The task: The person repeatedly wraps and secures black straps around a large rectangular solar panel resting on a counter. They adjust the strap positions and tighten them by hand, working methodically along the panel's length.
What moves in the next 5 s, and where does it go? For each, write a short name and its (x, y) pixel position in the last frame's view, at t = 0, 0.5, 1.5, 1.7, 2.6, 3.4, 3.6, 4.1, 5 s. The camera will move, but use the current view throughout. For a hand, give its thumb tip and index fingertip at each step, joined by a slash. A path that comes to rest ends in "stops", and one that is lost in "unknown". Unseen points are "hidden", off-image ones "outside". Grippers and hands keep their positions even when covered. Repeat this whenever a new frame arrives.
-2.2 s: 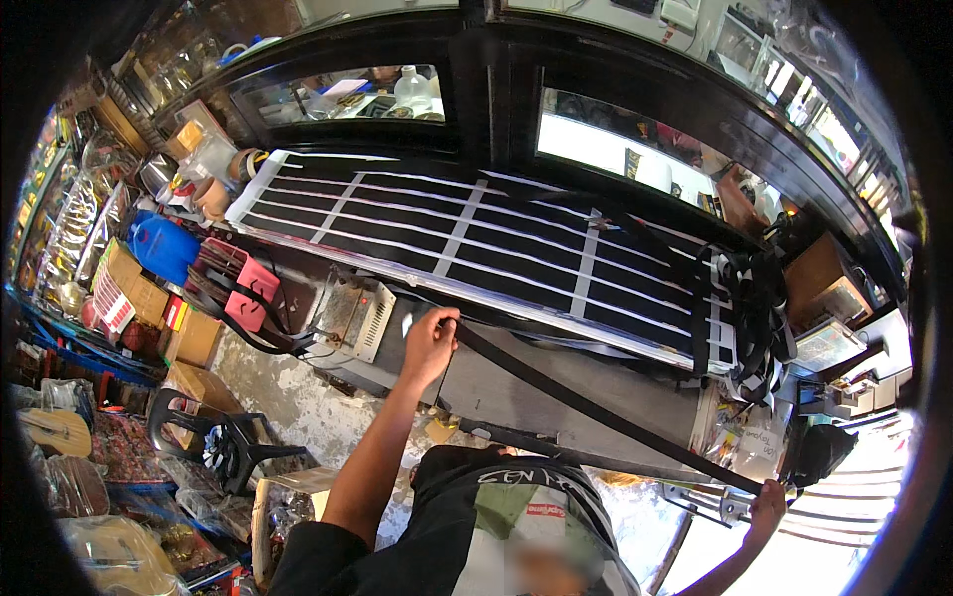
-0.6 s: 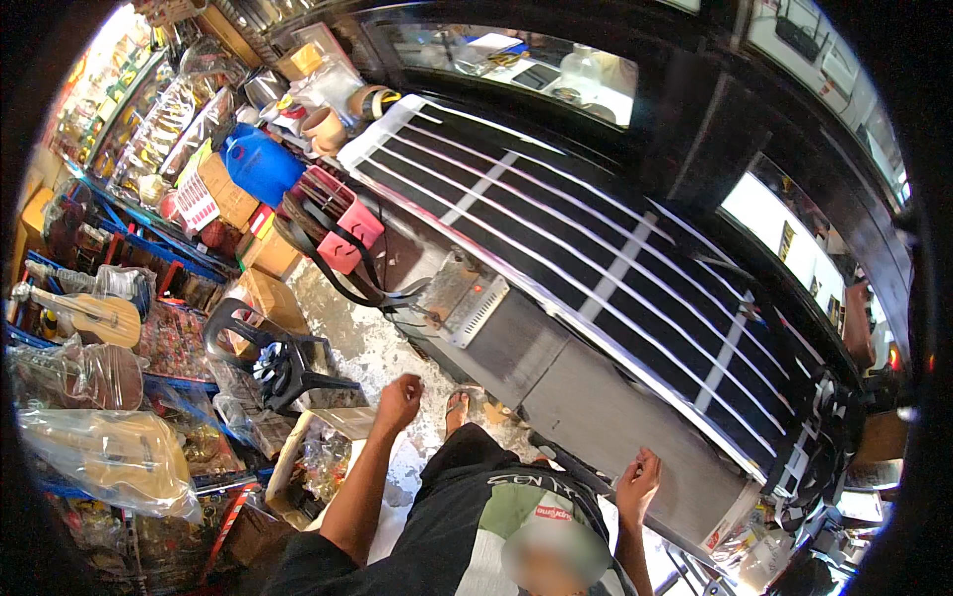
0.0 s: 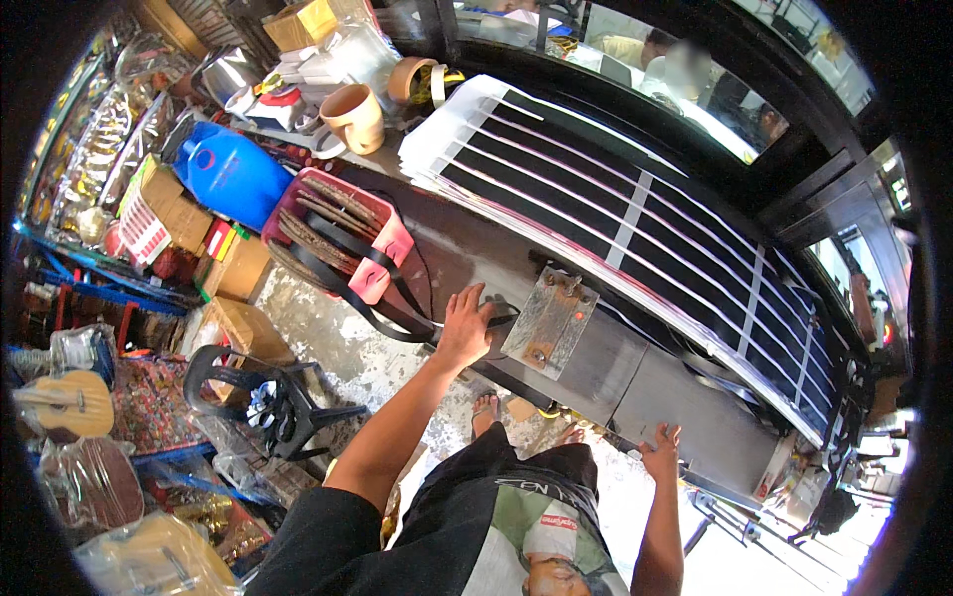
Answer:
pair of black straps: (417, 328) (407, 324) (392, 350) (392, 357) (385, 383) (423, 375) (418, 378) (422, 398) (451, 381)
left hand: (491, 331)/(491, 308) (487, 312)/(487, 306) (467, 418)/(465, 402) (470, 436)/(464, 414) (481, 462)/(496, 429) (495, 445)/(515, 414) (499, 440)/(515, 419) (505, 443)/(502, 450) (507, 455)/(531, 421)
right hand: (641, 446)/(664, 424) (656, 440)/(664, 422) (495, 456)/(507, 429) (496, 457)/(486, 442) (507, 475)/(517, 443) (520, 457)/(535, 424) (525, 453)/(542, 418) (528, 439)/(536, 422) (553, 464)/(561, 449)

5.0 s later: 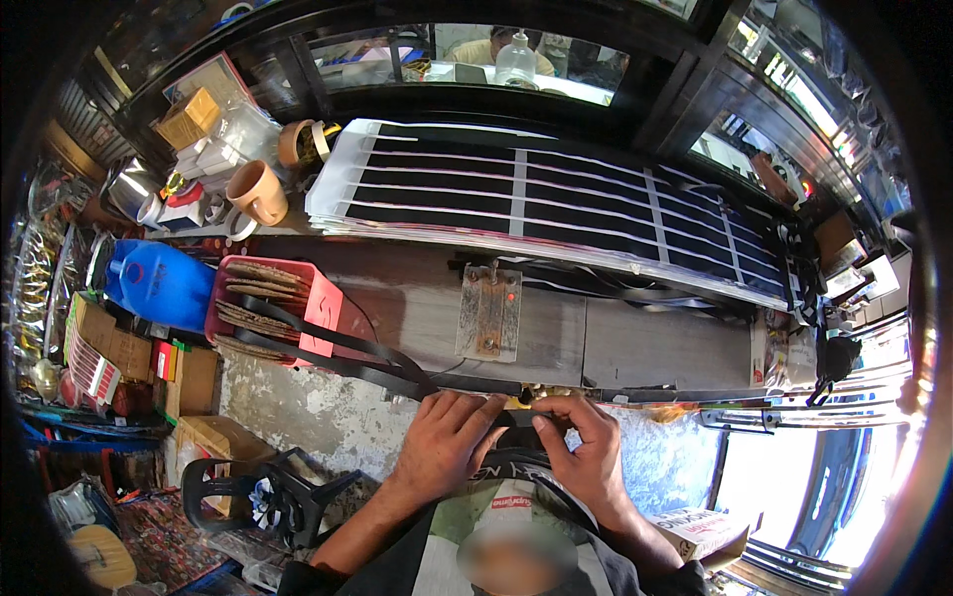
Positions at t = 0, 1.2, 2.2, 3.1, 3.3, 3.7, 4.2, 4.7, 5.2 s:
pair of black straps: (417, 381) (523, 354) (604, 327) (638, 328) (632, 334) (649, 340) (662, 346) stops
left hand: (497, 435)/(503, 394) (445, 323)/(419, 319) (427, 317)/(414, 293) (453, 340)/(434, 315) (455, 340)/(433, 315) (451, 321)/(429, 300) (458, 325)/(438, 306) (505, 330)/(500, 296) (483, 325)/(475, 292)
right hand: (540, 423)/(541, 407) (669, 374)/(671, 354) (749, 336)/(749, 331) (758, 333)/(758, 332) (758, 338)/(758, 337) (750, 352)/(753, 350) (740, 361)/(739, 355) (734, 361)/(741, 347) (727, 365)/(741, 350)

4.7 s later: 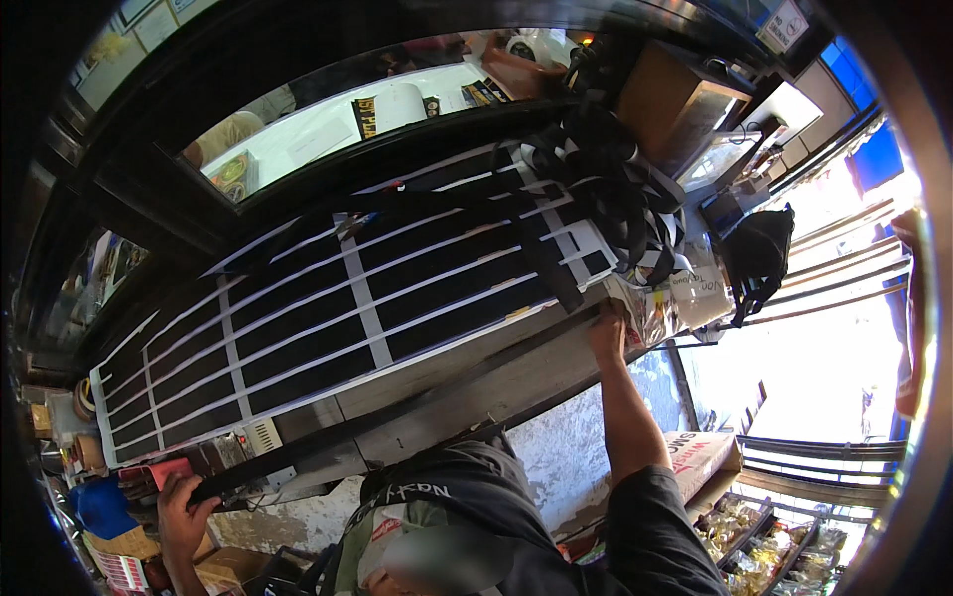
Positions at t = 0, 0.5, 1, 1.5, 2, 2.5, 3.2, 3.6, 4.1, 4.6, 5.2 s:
pair of black straps: (417, 404) (415, 402) (397, 415) (367, 425) (373, 424) (379, 422) (385, 419) stops
left hand: (216, 504)/(196, 483) (205, 504)/(189, 482) (202, 497)/(195, 496) (186, 483)/(183, 485) (196, 482)/(194, 485) (203, 481)/(201, 482) (209, 479)/(206, 478) stops
right hand: (599, 320)/(602, 297) (592, 327)/(606, 299) (601, 331)/(605, 308) (613, 318)/(613, 298) (619, 316)/(616, 300) (622, 315)/(617, 297) (624, 313)/(615, 299) (626, 313)/(618, 303) (624, 310)/(618, 305) (623, 313)/(615, 300) (621, 318)/(620, 311)

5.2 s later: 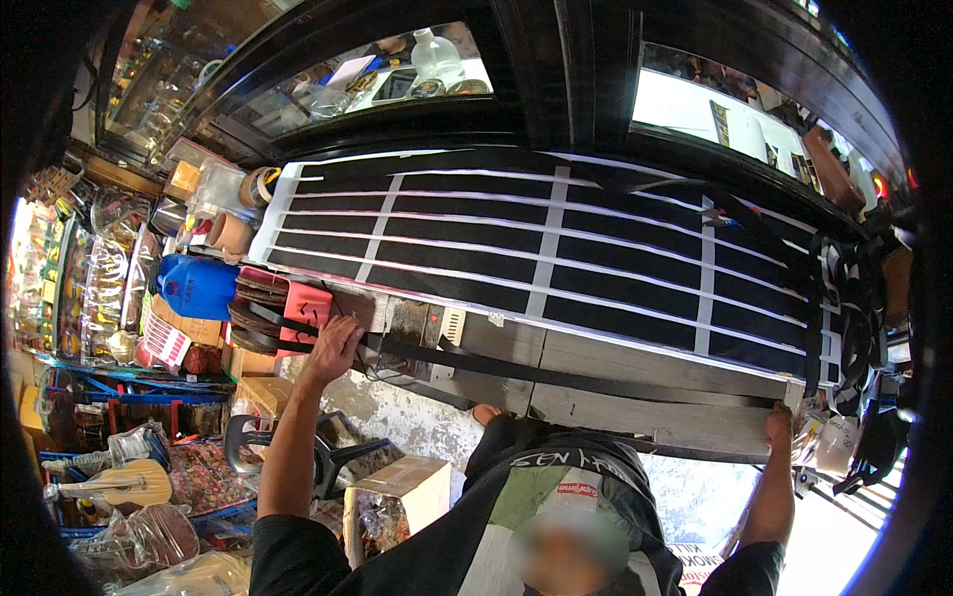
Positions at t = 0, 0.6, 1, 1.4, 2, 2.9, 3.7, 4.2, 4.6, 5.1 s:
pair of black straps: (566, 380) (567, 380) (567, 379) (568, 380) (589, 382) (608, 400) (571, 482) outside (582, 569) (661, 466)
left hand: (361, 330)/(357, 330) (361, 331)/(356, 331) (360, 330)/(356, 332) (360, 330)/(355, 333) (326, 331)/(323, 335) (402, 488)/(395, 480) (516, 548)/(515, 525) (377, 546)/(368, 545) (439, 554)/(431, 541) (471, 429)/(479, 415)
right hand: (764, 421)/(767, 415) (767, 431)/(771, 414) (769, 429)/(771, 420) (770, 438)/(775, 420) (765, 431)/(771, 417) (760, 418)/(774, 412) outside/(482, 594) outside (798, 527)/(809, 505) (859, 482)/(864, 467)

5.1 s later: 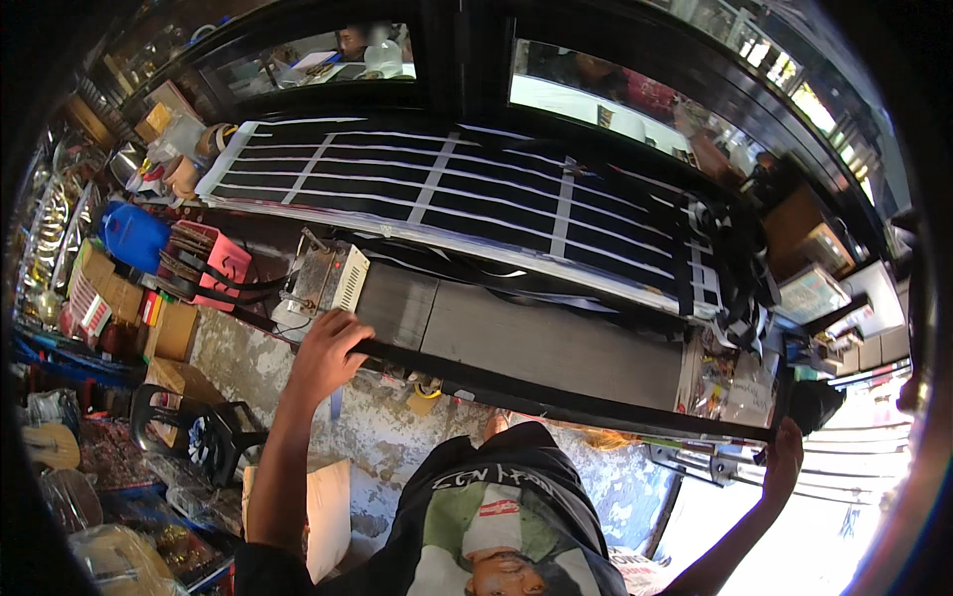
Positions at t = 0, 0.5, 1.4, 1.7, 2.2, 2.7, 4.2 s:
pair of black straps: (543, 396) (559, 370) hidden hidden hidden hidden hidden
pair of black straps: (250, 292) (250, 292) (250, 292) (250, 292) (250, 292) (240, 290) (193, 282)
left hand: (359, 355)/(367, 337) (410, 330)/(406, 320) (414, 220)/(409, 207) (439, 262)/(426, 247) (383, 410)/(379, 410) (300, 296)/(292, 274) (252, 308)/(250, 285)
right hand: (782, 433)/(783, 421) (742, 403)/(744, 390) (730, 366)/(731, 362) (699, 337)/(702, 328) (643, 380)/(651, 358) (519, 402)/(521, 394) (318, 364)/(324, 351)

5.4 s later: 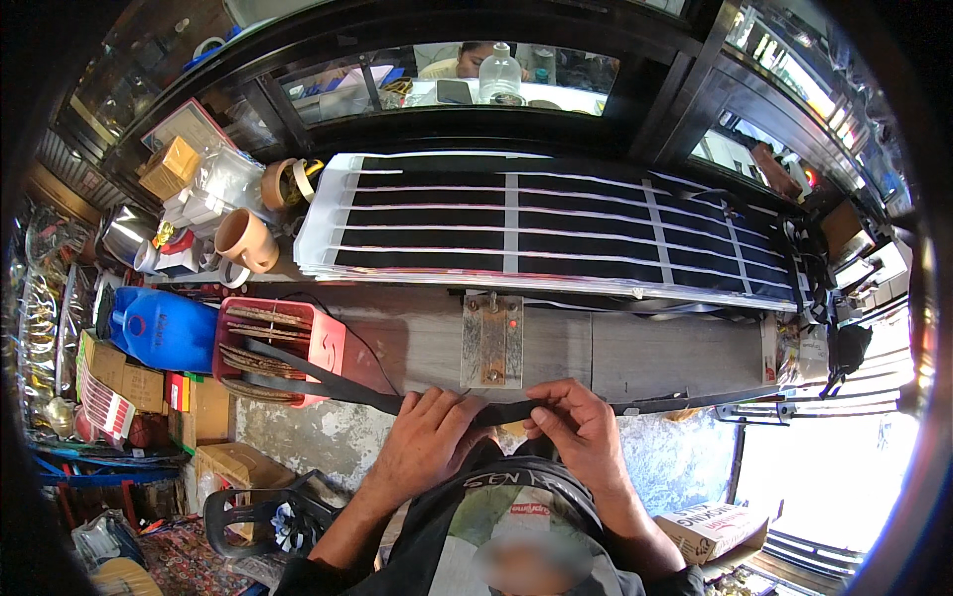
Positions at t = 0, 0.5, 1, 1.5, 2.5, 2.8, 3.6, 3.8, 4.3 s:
pair of black straps: (380, 399) (387, 401) (390, 407) (387, 409) (520, 373) (585, 354) (691, 341) (702, 352) (705, 352)
left hand: (483, 435)/(481, 397) (481, 435)/(483, 399) (481, 434)/(482, 422) (483, 438)/(493, 414) (451, 358)/(434, 355) (457, 340)/(439, 337) (428, 363)/(423, 343) (426, 356)/(406, 350) (457, 374)/(446, 345)
right hand: (537, 412)/(531, 397) (534, 430)/(536, 394) (530, 426)/(530, 403) (534, 429)/(530, 407) (673, 385)/(674, 365) (708, 361)/(705, 345) (754, 346)/(757, 340) (750, 355)/(750, 350) (746, 366)/(747, 360)

